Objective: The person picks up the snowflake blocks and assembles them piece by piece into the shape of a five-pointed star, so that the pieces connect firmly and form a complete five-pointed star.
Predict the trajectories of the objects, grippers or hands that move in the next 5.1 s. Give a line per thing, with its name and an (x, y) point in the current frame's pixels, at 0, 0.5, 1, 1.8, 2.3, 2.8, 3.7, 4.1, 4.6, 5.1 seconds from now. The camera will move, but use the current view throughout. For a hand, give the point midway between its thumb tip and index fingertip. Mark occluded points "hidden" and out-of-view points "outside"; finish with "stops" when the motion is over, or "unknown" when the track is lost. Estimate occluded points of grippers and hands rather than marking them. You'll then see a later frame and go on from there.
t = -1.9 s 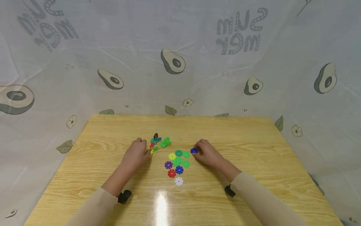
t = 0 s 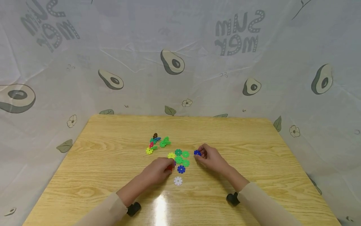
blue snowflake block: (197, 153) (191, 147) (183, 147) (182, 147) (175, 142) (171, 139) (174, 139) (175, 141) stops
red snowflake block: (170, 168) (172, 153) (174, 148) (175, 148) (169, 144) (167, 144) (171, 144) stops
light green snowflake block: (186, 163) (186, 163) (186, 163) (186, 163) (186, 163) (186, 163) (183, 145) (180, 146) stops
left hand: (176, 170) (177, 151) (178, 147) (181, 147) (173, 143) (170, 143) (173, 143) stops
right hand: (200, 155) (192, 147) (184, 148) (183, 148) (191, 151) (189, 164) (185, 145) (182, 147) stops

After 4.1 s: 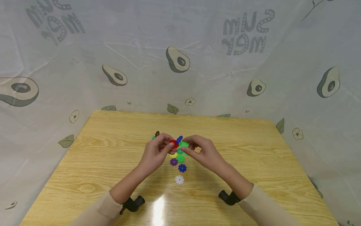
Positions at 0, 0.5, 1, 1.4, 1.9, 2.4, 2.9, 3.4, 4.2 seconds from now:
blue snowflake block: (179, 140) (180, 143) (180, 142) (179, 141) (178, 139) (176, 138) (165, 142) (159, 151) (160, 151)
red snowflake block: (175, 144) (174, 144) (174, 144) (173, 143) (172, 143) (170, 143) (161, 147) (155, 155) (156, 156)
light green snowflake block: (184, 146) (182, 147) (182, 146) (182, 146) (180, 144) (177, 144) (168, 145) (161, 155) (161, 155)
left hand: (177, 143) (178, 145) (179, 144) (178, 144) (179, 144) (177, 144) (169, 147) (163, 156) (162, 157)
right hand: (185, 146) (183, 148) (183, 147) (183, 146) (180, 145) (180, 144) (188, 155) (188, 166) (185, 169)

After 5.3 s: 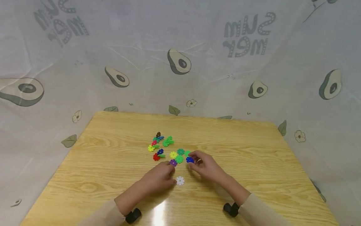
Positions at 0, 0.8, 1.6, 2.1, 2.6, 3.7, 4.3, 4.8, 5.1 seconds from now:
blue snowflake block: (190, 160) (194, 156) (192, 153) (191, 154) (191, 154) (170, 143) stops
white snowflake block: (180, 181) (181, 175) (183, 153) (182, 152) (183, 150) (165, 145) (165, 146) stops
left hand: (177, 179) (185, 176) (186, 155) (187, 153) (186, 150) (169, 144) stops
right hand: (192, 161) (194, 157) (194, 154) (193, 155) (192, 154) (187, 162) (180, 160) (185, 161) (186, 163)

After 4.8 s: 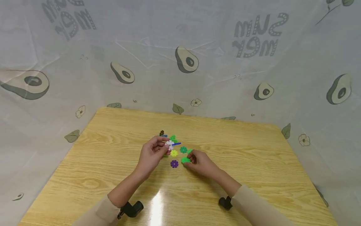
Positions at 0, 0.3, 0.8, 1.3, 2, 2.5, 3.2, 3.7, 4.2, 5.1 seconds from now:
light green snowflake block: (186, 160) (186, 161) (187, 162) (190, 157) (190, 150) (190, 162) (190, 162) (191, 152) (193, 148) (191, 142)
light green snowflake block: (186, 161) (186, 161) (188, 162) (190, 158) (190, 151) (190, 163) stops
right hand: (189, 161) (190, 162) (191, 163) (194, 160) (193, 153) (193, 163) (194, 163) (195, 154) (197, 149) (193, 143)

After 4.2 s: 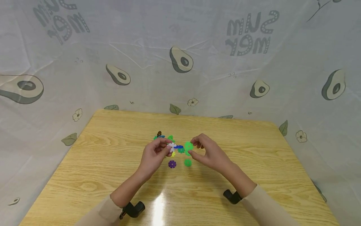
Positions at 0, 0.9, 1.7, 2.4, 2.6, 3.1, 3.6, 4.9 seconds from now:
blue snowflake block: (178, 147) (178, 143) (176, 139) (179, 148) (180, 149) (178, 140) (168, 130) (175, 138)
white snowflake block: (171, 148) (171, 143) (169, 139) (175, 143) (175, 146) (173, 139) (161, 132) (169, 139)
light green snowflake block: (189, 147) (186, 141) (186, 137) (183, 143) (183, 144) (179, 136) (164, 126) (172, 133)
light green snowflake block: (188, 163) (188, 163) (188, 163) (188, 163) (188, 163) (188, 163) (188, 163) (191, 139)
left hand: (175, 145) (174, 141) (173, 137) (178, 141) (180, 144) (176, 136) (164, 131) (171, 137)
right hand: (193, 148) (189, 142) (189, 138) (186, 144) (186, 145) (184, 137) (194, 161) (192, 140)

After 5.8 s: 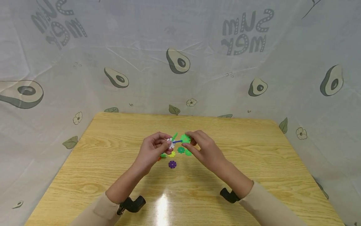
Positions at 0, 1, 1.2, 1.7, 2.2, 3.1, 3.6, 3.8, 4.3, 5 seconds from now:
blue snowflake block: (161, 152) (161, 152) (161, 152) (161, 152) (161, 152) (158, 151) (166, 154) (174, 146) (183, 139) (181, 142)
red snowflake block: (159, 159) (159, 159) (159, 159) (159, 159) (159, 159) (162, 153) (174, 154) (177, 151) (187, 141) (188, 141)
light green snowflake block: (163, 156) (163, 156) (163, 156) (163, 156) (163, 156) (158, 147) (168, 151) (176, 142) (186, 136) (185, 137)
blue snowflake block: (178, 142) (177, 143) (177, 142) (172, 137) hidden hidden hidden hidden hidden (169, 143)
white snowflake block: (171, 144) (171, 146) (172, 146) (166, 144) (154, 140) (153, 142) (156, 145) (159, 146) (164, 148) (164, 150)
light green snowflake block: (174, 137) (174, 138) (174, 138) (167, 133) (152, 129) (152, 132) (154, 133) (157, 135) (163, 138) (164, 140)
light green snowflake block: (186, 139) (185, 140) (185, 138) (177, 134) (161, 127) (161, 129) (164, 132) (166, 133) (172, 138) (173, 140)
left hand: (174, 141) (175, 143) (176, 142) (174, 134) (161, 129) (161, 130) (164, 133) (167, 134) (172, 138) (173, 140)
right hand: (188, 142) (186, 141) (186, 140) (180, 135) (169, 156) (162, 152) (170, 154) (178, 147) (189, 140) (187, 141)

